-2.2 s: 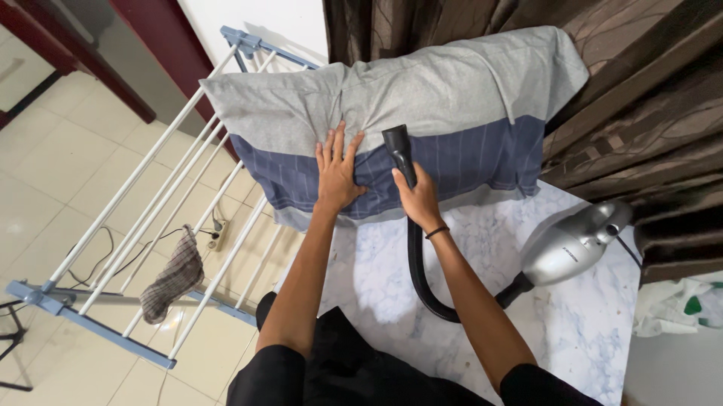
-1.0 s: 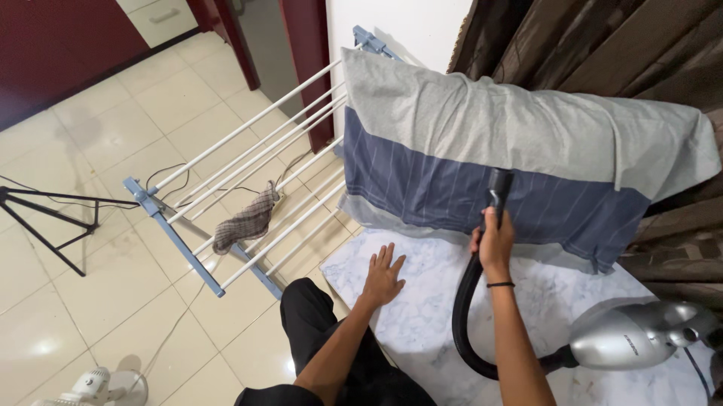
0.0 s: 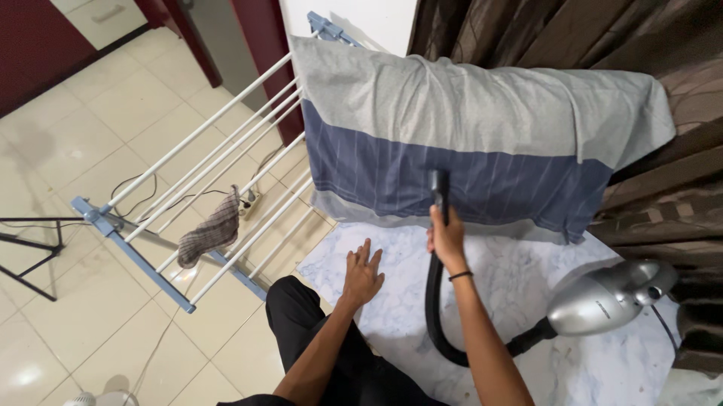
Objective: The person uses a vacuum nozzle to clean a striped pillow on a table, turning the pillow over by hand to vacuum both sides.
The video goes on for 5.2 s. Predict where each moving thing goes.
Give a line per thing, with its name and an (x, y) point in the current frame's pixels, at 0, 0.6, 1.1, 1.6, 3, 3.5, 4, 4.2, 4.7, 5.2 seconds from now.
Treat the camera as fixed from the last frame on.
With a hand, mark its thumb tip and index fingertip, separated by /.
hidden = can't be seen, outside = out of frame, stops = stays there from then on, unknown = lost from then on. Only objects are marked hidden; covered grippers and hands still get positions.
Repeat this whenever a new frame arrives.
black vacuum nozzle with hose: (441, 196) (442, 205) (432, 248) (486, 192) (421, 243) (409, 263) (412, 261) (411, 262) (431, 239) (438, 222)
left hand: (381, 277)/(379, 250) (381, 278)/(380, 253) (381, 276)/(380, 251) (380, 279)/(380, 254) (371, 293)/(376, 262) (355, 311)/(368, 282) (375, 258)/(387, 235) (382, 263)/(385, 240) stops
right hand: (433, 208)/(433, 215) (432, 218)/(432, 226) (422, 253)/(424, 260) (484, 204)/(471, 209) (405, 252)/(409, 259) (393, 271)/(401, 275) (397, 266)/(412, 264) (395, 268)/(409, 266) (414, 250)/(425, 243) (422, 231)/(432, 226)

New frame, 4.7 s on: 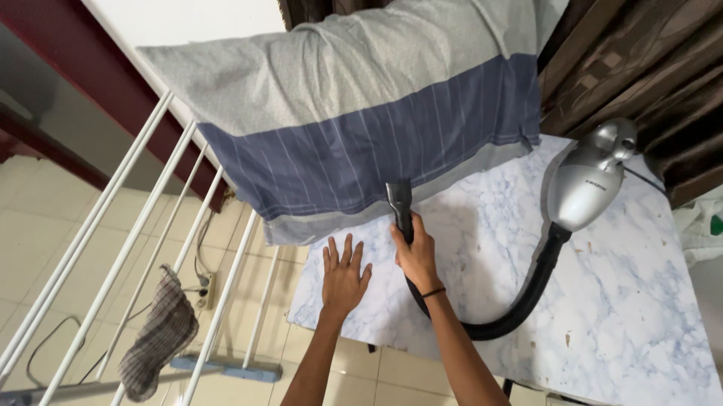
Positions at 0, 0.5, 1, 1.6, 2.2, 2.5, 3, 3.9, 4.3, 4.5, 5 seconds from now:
black vacuum nozzle with hose: (401, 208) (398, 185) (402, 191) (398, 191) (392, 199) (392, 200) (392, 207) (373, 191) (379, 177) (387, 184) (384, 179)
left hand: (369, 267)/(359, 244) (367, 266)/(358, 245) (367, 269)/(359, 246) (366, 271)/(359, 248) (366, 268)/(359, 246) (367, 269)/(359, 245) (365, 268)/(358, 245) (339, 233)/(334, 228) (334, 201)/(303, 179) (331, 198)/(305, 175) (328, 193)/(313, 168)
right hand: (391, 228)/(398, 215) (388, 204)/(394, 193) (391, 209)/(399, 196) (386, 207)/(392, 200) (383, 216)/(390, 204) (380, 217)/(389, 207) (380, 225)/(388, 215) (371, 209)/(377, 195) (375, 193)/(378, 185) (383, 200)/(383, 198) (375, 194)/(372, 192)

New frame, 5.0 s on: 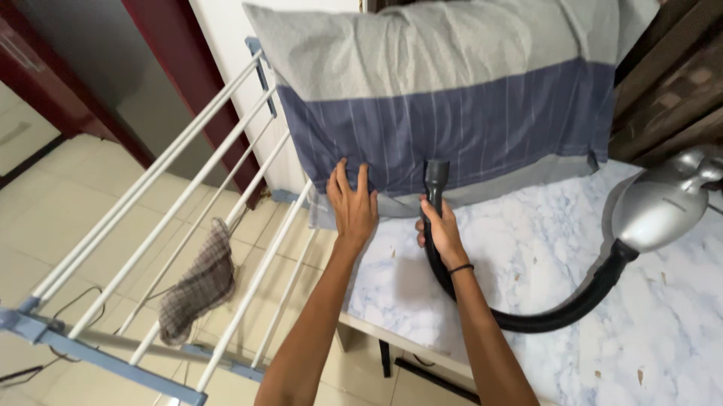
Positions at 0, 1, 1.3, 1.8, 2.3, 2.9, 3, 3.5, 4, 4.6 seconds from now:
black vacuum nozzle with hose: (435, 187) (436, 199) (435, 201) (432, 200) (435, 198) (442, 200) (445, 198) (480, 188) (484, 171) (493, 184)
left hand: (375, 193)/(365, 165) (373, 204)/(363, 173) (369, 210)/(363, 176) (366, 213)/(361, 178) (368, 212)/(362, 175) (371, 223)/(363, 175) (377, 222)/(364, 175) (387, 238)/(360, 201) (419, 278)/(387, 251) (484, 324)/(463, 299)
right hand: (424, 201)/(420, 200) (426, 212)/(420, 215) (425, 213)/(425, 222) (422, 215)/(422, 222) (424, 212)/(421, 216) (435, 212)/(436, 225) (444, 209)/(441, 223) (483, 202)/(471, 213) (485, 183)/(479, 196) (497, 191)/(492, 206)

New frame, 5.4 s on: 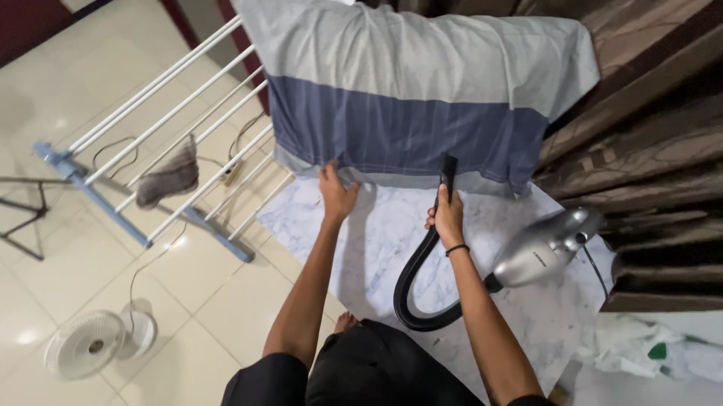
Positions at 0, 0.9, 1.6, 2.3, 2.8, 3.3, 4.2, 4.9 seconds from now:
black vacuum nozzle with hose: (447, 178) (396, 130) (375, 141) (365, 132) (357, 145) (353, 133) stops
left hand: (357, 181)/(336, 162) (318, 153)/(309, 138) (332, 147)/(334, 99) (318, 164)/(329, 126) (323, 174)/(331, 136) (322, 168)/(327, 127) (315, 163)/(315, 129) (321, 166)/(319, 135)
right hand: (443, 185)/(439, 197) (389, 142)/(390, 152) (366, 151)/(368, 161) (357, 142)/(366, 151) (344, 156)/(351, 167) (342, 143)/(347, 150) (342, 140)/(347, 144) (342, 142)/(347, 142)

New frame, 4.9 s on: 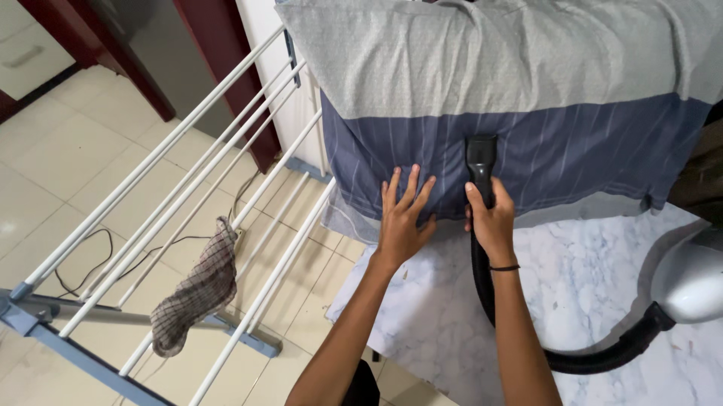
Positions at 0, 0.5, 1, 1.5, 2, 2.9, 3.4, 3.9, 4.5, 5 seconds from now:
black vacuum nozzle with hose: (481, 168) (486, 172) (530, 210) (607, 155) (576, 204) (527, 183) (501, 175) (485, 171) (536, 174) (502, 232)
left hand: (432, 220)/(434, 179) (433, 219)/(436, 176) (423, 218)/(435, 175) (439, 229)/(442, 177) (442, 259)/(442, 209) (447, 276)/(443, 260) (432, 179)/(408, 103) (423, 179)/(401, 113) (420, 178)/(399, 117) (421, 179)/(399, 119)
right hand: (468, 183)/(468, 182) (473, 187)/(475, 188) (520, 227)/(514, 233) (599, 167)/(588, 181) (566, 215)/(562, 227) (523, 198)/(518, 206) (498, 196)/(491, 191) (476, 186)/(476, 192) (525, 187)/(514, 203) (491, 239)/(486, 253)

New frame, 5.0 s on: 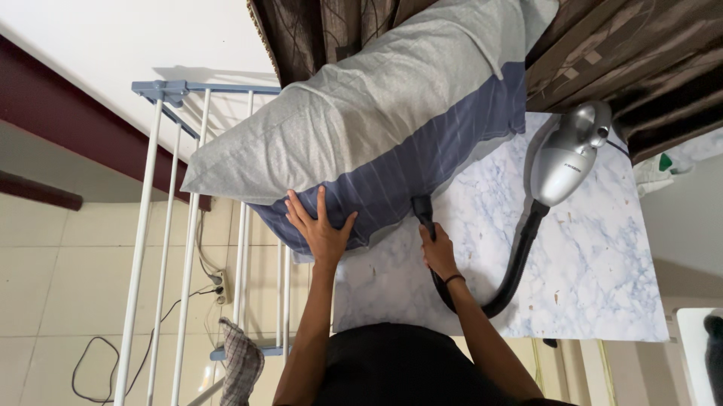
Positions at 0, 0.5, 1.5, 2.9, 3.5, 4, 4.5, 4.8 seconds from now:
black vacuum nozzle with hose: (425, 215) (407, 161) (419, 233) (545, 259) (531, 266) (519, 226) (467, 236) (447, 225)
silver vacuum cleaner body: (567, 156) (567, 156) (567, 156) (566, 148) (635, 204) (656, 216) (664, 230) (664, 230)
left hand: (356, 214)/(321, 188) (355, 216)/(321, 189) (351, 213)/(318, 192) (594, 129)/(573, 109) (647, 208)/(642, 178) (647, 222)/(646, 189) (492, 161)/(491, 149) (385, 138)/(373, 114)
right hand: (420, 226)/(421, 233) (409, 178)/(411, 187) (413, 246)/(414, 250) (530, 266)/(528, 266) (514, 270)/(513, 270) (501, 247)/(501, 240) (460, 247)/(461, 247) (445, 239)/(442, 242)

